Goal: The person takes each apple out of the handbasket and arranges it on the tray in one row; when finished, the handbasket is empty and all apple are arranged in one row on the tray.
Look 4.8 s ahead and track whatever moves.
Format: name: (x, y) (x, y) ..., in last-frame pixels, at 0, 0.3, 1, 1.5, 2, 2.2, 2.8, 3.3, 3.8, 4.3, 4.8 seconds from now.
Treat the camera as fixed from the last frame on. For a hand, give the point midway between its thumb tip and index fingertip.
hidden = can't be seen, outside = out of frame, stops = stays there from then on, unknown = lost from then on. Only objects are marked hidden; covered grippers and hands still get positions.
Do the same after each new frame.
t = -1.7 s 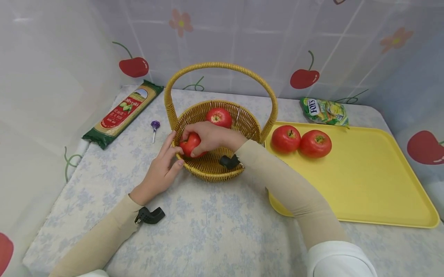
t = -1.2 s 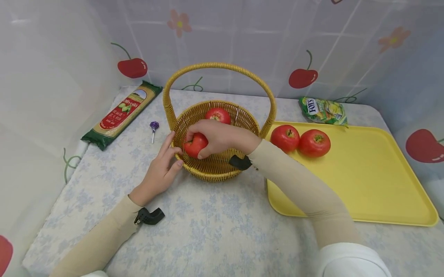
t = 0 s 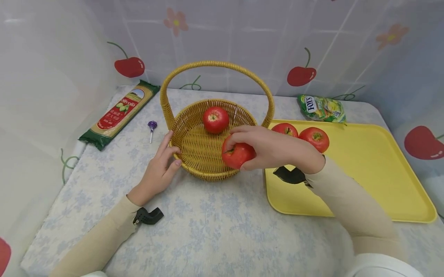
red apple: (239, 152) (254, 153) (292, 154) (319, 147) (337, 142) (342, 140) (351, 136) (352, 139) (347, 143) stops
right hand: (236, 161) (251, 162) (289, 164) (317, 153) (337, 145) (343, 141) (351, 134) (353, 135) (347, 138) (345, 139) (343, 141)

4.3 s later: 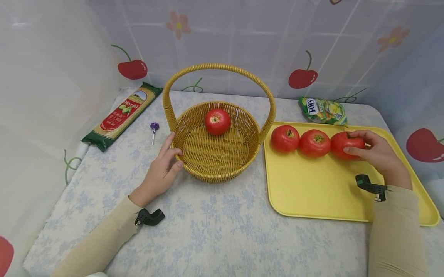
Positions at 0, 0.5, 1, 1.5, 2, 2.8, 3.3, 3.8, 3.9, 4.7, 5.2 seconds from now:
right hand: (347, 141) (345, 143) (346, 146) (351, 144) (358, 139) (353, 132) (329, 138) (280, 147) (271, 149) (219, 129) (216, 112)

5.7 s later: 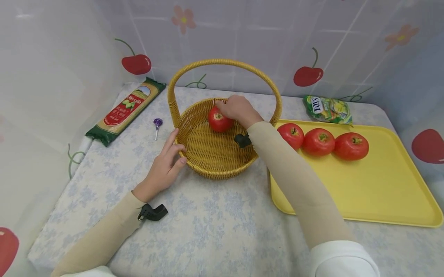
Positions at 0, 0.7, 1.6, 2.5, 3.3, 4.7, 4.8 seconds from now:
red apple: (221, 119) (218, 126) (215, 133) (214, 133) (214, 133) (254, 146) (258, 149)
right hand: (223, 107) (218, 119) (216, 132) (210, 135) (210, 136) (253, 154) (258, 158)

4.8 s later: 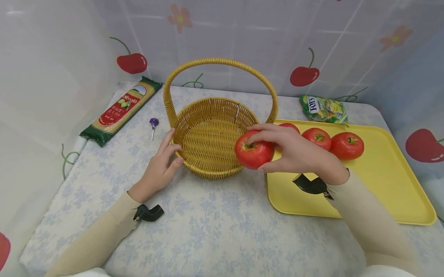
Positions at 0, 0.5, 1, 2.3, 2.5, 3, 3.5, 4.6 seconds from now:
red apple: (255, 149) (282, 160) (331, 152) (391, 142) (387, 145) (379, 150) (376, 151) (375, 151)
right hand: (254, 158) (282, 167) (330, 156) (391, 135) (389, 138) (377, 145) stops

